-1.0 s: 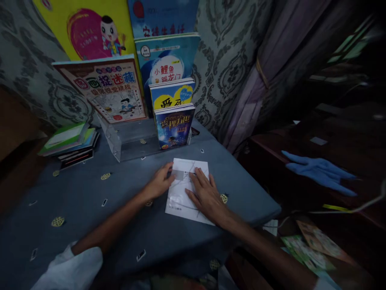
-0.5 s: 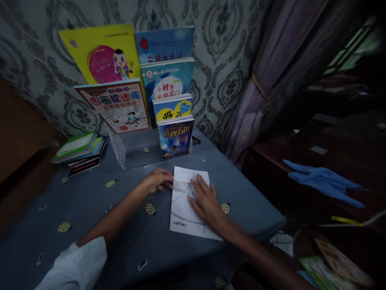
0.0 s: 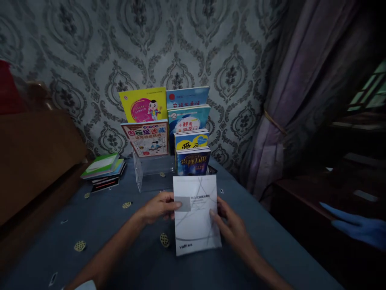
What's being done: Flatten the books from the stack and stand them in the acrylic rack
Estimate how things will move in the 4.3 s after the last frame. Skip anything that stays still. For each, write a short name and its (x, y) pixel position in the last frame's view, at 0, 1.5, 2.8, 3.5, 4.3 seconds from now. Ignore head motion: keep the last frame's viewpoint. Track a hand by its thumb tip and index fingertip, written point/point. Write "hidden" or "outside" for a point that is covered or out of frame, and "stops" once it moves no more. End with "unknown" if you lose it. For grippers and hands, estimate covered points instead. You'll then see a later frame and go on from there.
white book with gray line pattern: (197, 213) (149, 140) stops
left hand: (184, 206)/(183, 211) (133, 139)/(136, 137) (137, 143)/(133, 139) (137, 142)/(136, 142) (137, 144)/(136, 144)

